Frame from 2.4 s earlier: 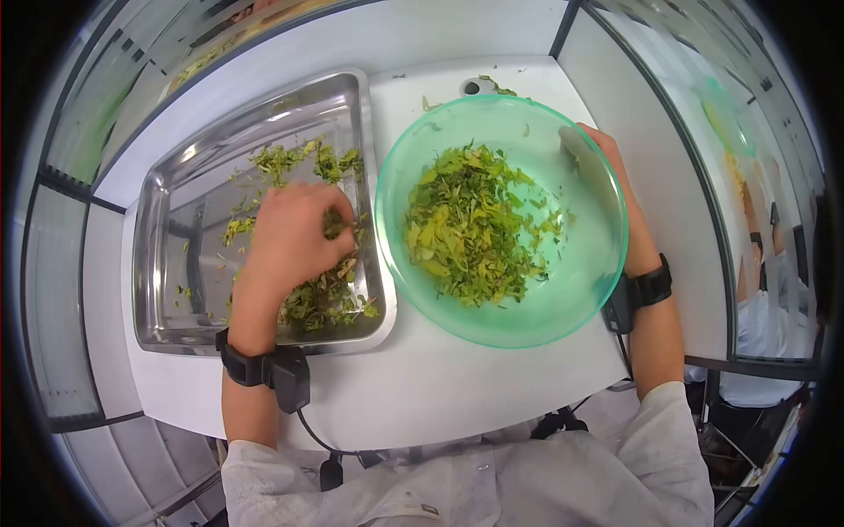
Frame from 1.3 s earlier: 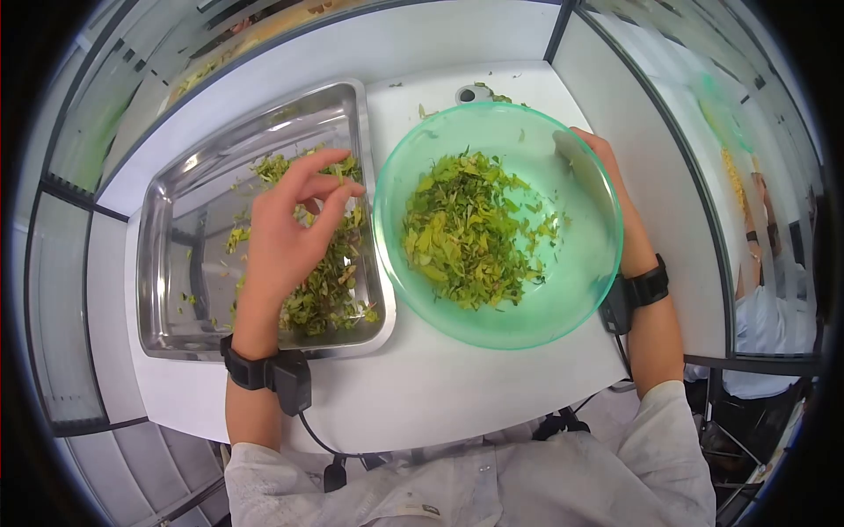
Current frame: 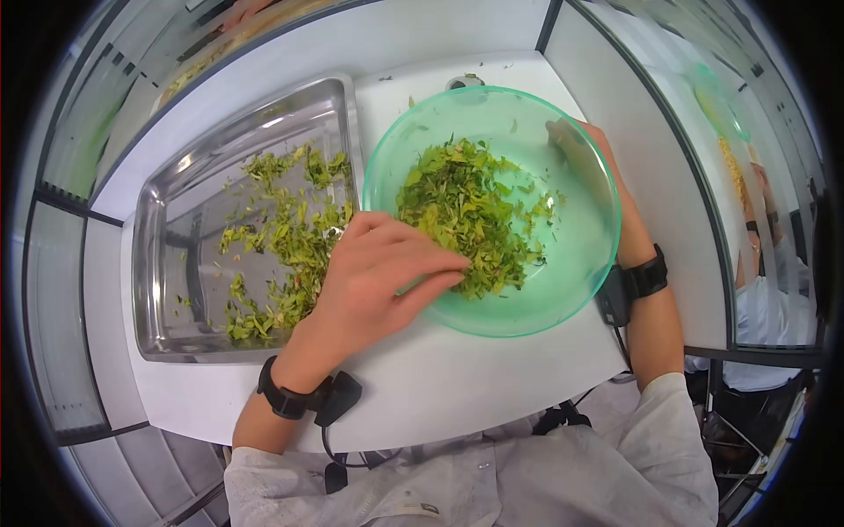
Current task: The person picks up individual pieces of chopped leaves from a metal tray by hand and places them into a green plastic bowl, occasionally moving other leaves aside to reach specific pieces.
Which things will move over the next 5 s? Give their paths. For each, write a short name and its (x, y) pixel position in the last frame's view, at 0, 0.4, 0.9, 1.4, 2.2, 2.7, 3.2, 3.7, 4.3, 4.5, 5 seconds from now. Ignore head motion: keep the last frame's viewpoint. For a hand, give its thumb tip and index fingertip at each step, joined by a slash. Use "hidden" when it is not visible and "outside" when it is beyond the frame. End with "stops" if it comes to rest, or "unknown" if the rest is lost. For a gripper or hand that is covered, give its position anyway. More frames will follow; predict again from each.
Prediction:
pale leaf stem piece: hidden hidden hidden hidden hidden hidden hidden (346, 267) (315, 223) (314, 228) hidden
left hand: (446, 278)/(455, 266) (437, 273)/(461, 247) (445, 278)/(449, 270) (437, 273)/(439, 270) (427, 266)/(454, 259) (408, 252)/(413, 243) (339, 266)/(334, 234) (335, 276)/(335, 259) (303, 231)/(314, 219) (305, 234)/(306, 223) (262, 171)/(258, 161)

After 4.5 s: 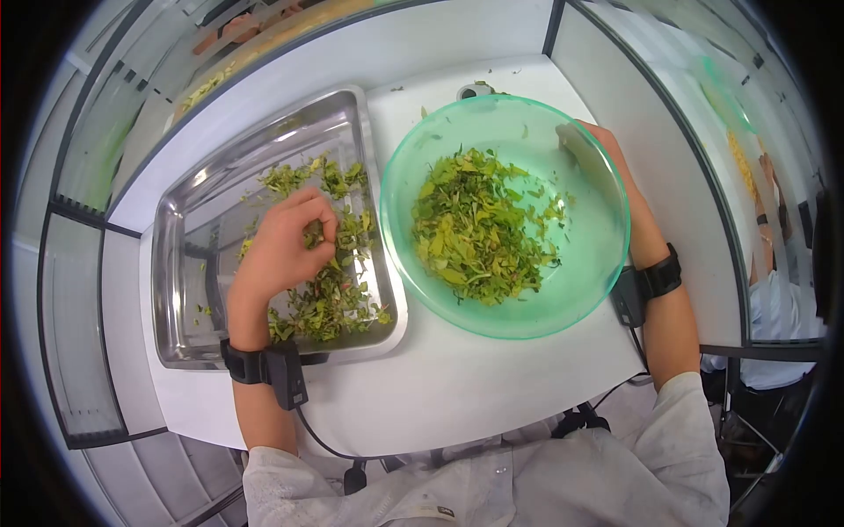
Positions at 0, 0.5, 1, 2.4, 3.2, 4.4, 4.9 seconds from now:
left hand: (323, 245)/(323, 234) (279, 185)/(275, 175) (305, 194)/(303, 174) (350, 244)/(359, 222) (346, 227)/(343, 204) (387, 261)/(404, 247) (347, 239)/(345, 228)

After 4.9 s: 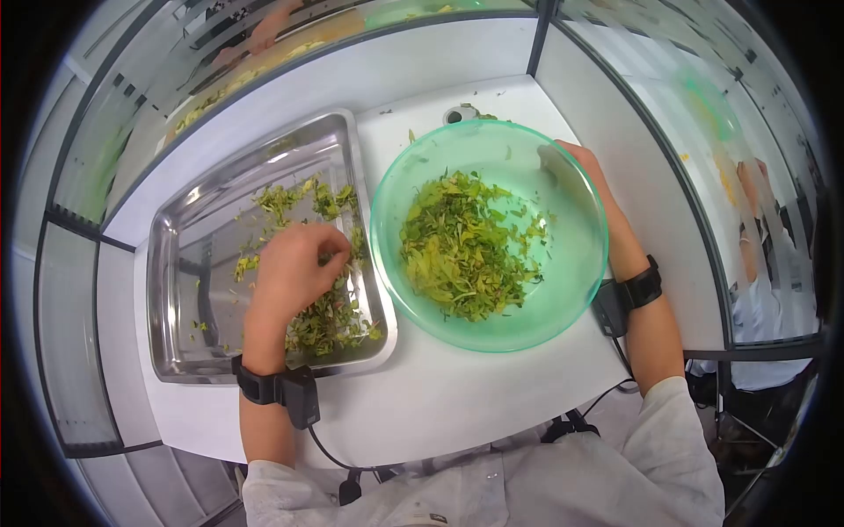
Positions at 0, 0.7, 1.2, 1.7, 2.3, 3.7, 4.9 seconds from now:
green plastic bowl: (489, 236) (489, 236) (489, 236) (489, 236) (488, 237) (477, 258) (479, 261)
left hand: (339, 260)/(337, 249) (340, 249)/(338, 241) (348, 247)/(372, 236) (350, 262)/(350, 242) (348, 265)/(384, 261) (336, 232)/(334, 209) (338, 246)/(340, 203)

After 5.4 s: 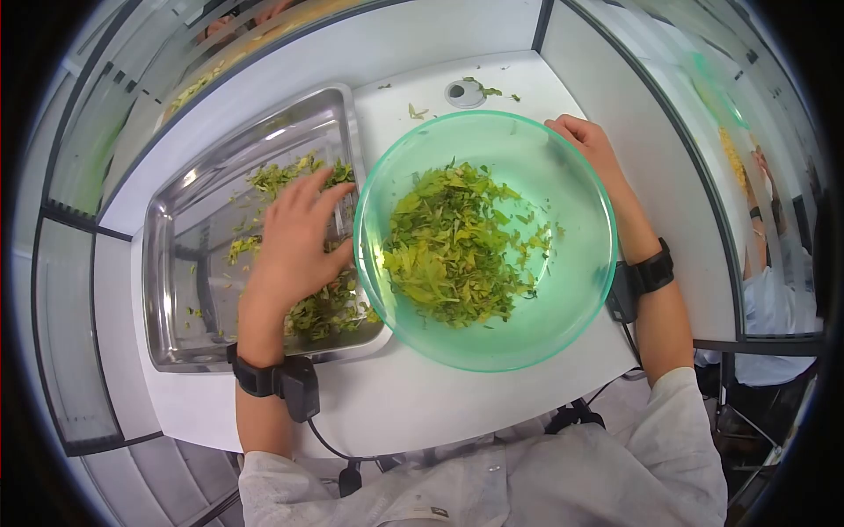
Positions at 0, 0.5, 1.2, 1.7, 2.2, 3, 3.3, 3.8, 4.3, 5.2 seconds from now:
small green leaf piece: hidden hidden hidden hidden hidden (338, 258) (302, 179) (299, 177) (371, 225) hidden
left hand: (343, 235)/(346, 188) (333, 225)/(341, 215) (335, 228)/(327, 182) (343, 233)/(337, 215) (306, 186)/(310, 169) (340, 270)/(345, 251) (305, 189)/(302, 176) (298, 187)/(286, 169) (357, 234)/(357, 218) (350, 218)/(362, 209)

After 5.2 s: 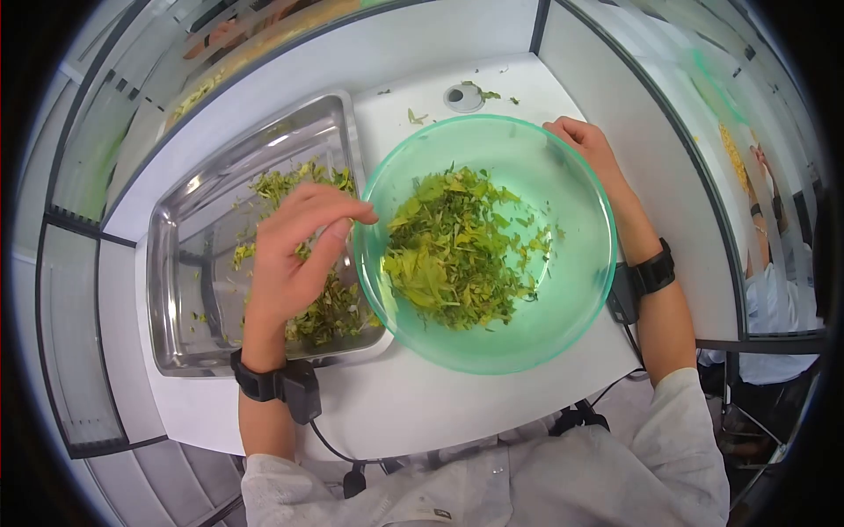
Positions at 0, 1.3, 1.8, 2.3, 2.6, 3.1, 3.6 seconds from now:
small green leaf piece: hidden (345, 228) (335, 190) (358, 222) (371, 238) (372, 244) hidden
left hand: (350, 224)/(362, 215) (332, 245)/(338, 222) (327, 206)/(325, 184) (345, 230)/(345, 214) (357, 237)/(350, 228) (363, 242)/(362, 231) (358, 236)/(360, 219)

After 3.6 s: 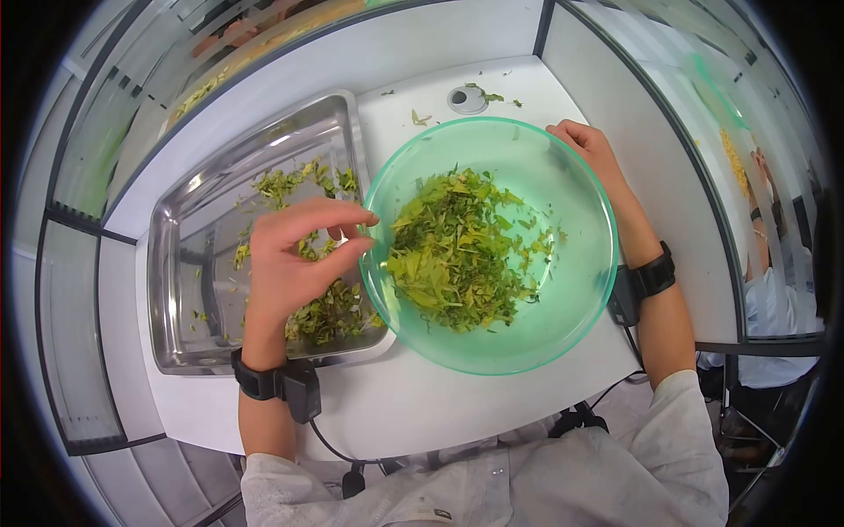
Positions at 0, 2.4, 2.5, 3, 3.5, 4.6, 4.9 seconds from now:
small green leaf piece: hidden hidden hidden hidden (351, 197) (369, 227) (371, 224)
left hand: (363, 236)/(365, 219) (348, 223)/(361, 213) (348, 222)/(358, 214) (339, 225)/(352, 216) (339, 210)/(344, 185) (364, 240)/(360, 209) (363, 237)/(365, 216)

